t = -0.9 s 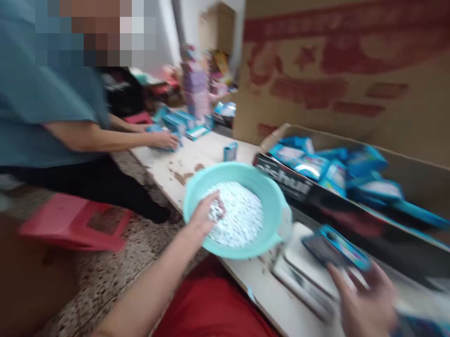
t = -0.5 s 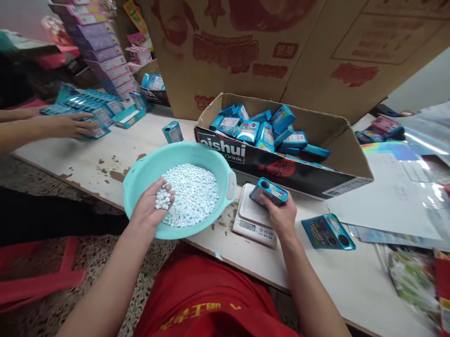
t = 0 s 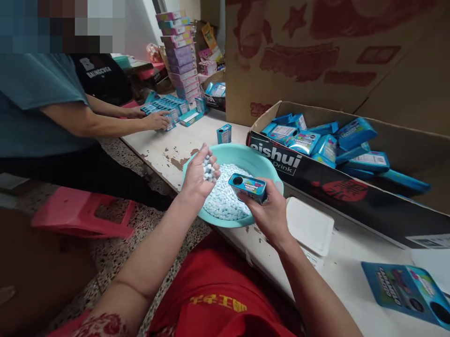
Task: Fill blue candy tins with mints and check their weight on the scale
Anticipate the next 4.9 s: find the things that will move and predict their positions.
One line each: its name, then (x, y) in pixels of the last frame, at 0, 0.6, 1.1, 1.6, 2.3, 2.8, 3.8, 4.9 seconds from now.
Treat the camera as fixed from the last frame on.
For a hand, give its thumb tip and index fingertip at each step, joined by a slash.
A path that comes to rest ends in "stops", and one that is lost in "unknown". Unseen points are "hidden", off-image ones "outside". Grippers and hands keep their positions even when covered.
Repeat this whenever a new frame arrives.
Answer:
blue candy tin: (248, 187) (236, 188) (238, 183) (324, 218) (325, 218) (325, 218) (324, 217) (265, 180)
handful of white mints: (209, 169) (221, 170) (215, 164) hidden hidden hidden hidden hidden
left hand: (211, 144)/(210, 156) (223, 140)/(222, 158) (213, 134)/(213, 154) (243, 201)/(245, 200) (229, 207)/(227, 200) (238, 211)/(234, 211) (230, 184)/(224, 187) (258, 174)/(257, 171)
right hand: (240, 193)/(250, 183) (229, 192)/(234, 184) (233, 188)/(240, 181) (315, 214)/(335, 216) (245, 210)/(243, 200) (249, 209)/(251, 201) (321, 221)/(345, 217) (263, 184)/(267, 175)

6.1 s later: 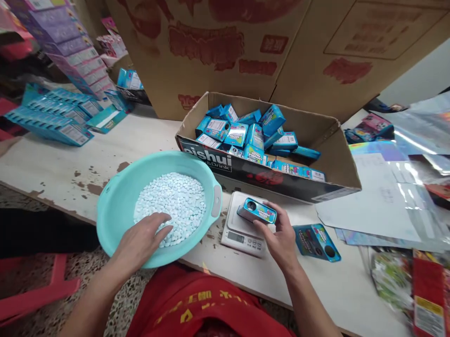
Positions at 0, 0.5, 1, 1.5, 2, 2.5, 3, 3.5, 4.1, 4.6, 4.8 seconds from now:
blue candy tin: (257, 213) (258, 212) (258, 212) (257, 211) (193, 195) (188, 194) (246, 195) (263, 220) stops
left hand: (170, 225)/(170, 222) (174, 226)/(173, 218) (175, 225)/(174, 217) (188, 217)/(189, 213) (150, 186)/(173, 182) (159, 191)/(166, 188) (163, 210)/(168, 202) (181, 217)/(182, 210) (224, 207)/(228, 195) (254, 220)/(270, 203) (244, 214)/(258, 195)
right hand: (257, 219)/(267, 204) (295, 246)/(328, 241) (317, 258)/(360, 257) (260, 223)/(280, 209) (196, 199)/(195, 188) (189, 196)/(188, 187) (245, 203)/(253, 190) (270, 224)/(284, 207) (345, 256)/(351, 249) (328, 252)/(342, 243) (305, 252)/(347, 252)

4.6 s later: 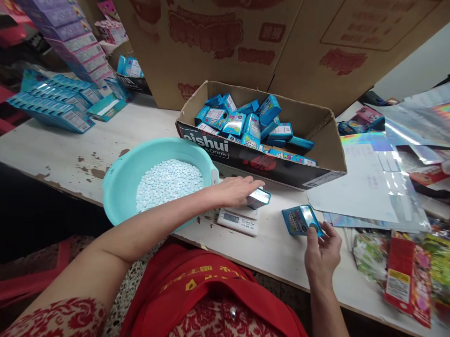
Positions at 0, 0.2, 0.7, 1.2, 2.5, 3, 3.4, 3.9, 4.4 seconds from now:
blue candy tin: (258, 198) (258, 198) (235, 177) (196, 169) (121, 138) (111, 143) stops
blue candy tin: (302, 221) (302, 221) (302, 221) (302, 221) (298, 222) (244, 204) (184, 183) (175, 182) (158, 199)
left hand: (247, 200)/(262, 186) (238, 193)/(251, 177) (181, 158)/(192, 160) (160, 165)/(171, 166) (124, 129)/(122, 127) (173, 185)/(174, 179) unknown
right hand: (312, 228)/(326, 222) (290, 226)/(326, 223) (226, 181)/(233, 169) (192, 175)/(198, 164) (312, 225)/(293, 217) unknown

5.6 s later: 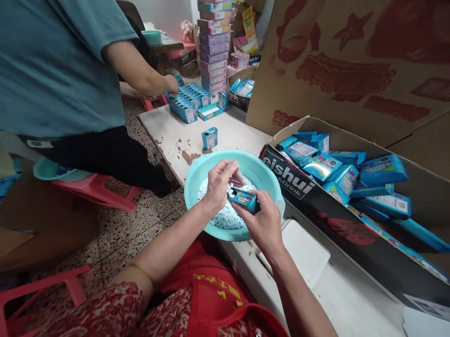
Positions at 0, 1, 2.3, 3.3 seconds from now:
blue candy tin: (243, 199) (253, 199) (238, 200) (236, 195)
left hand: (239, 159)/(237, 169) (245, 232)/(237, 222) (236, 160)/(233, 169) (233, 162)/(232, 168)
right hand: (235, 199)/(243, 195) (247, 198)/(257, 197) (231, 199)/(238, 194) (229, 198)/(235, 191)

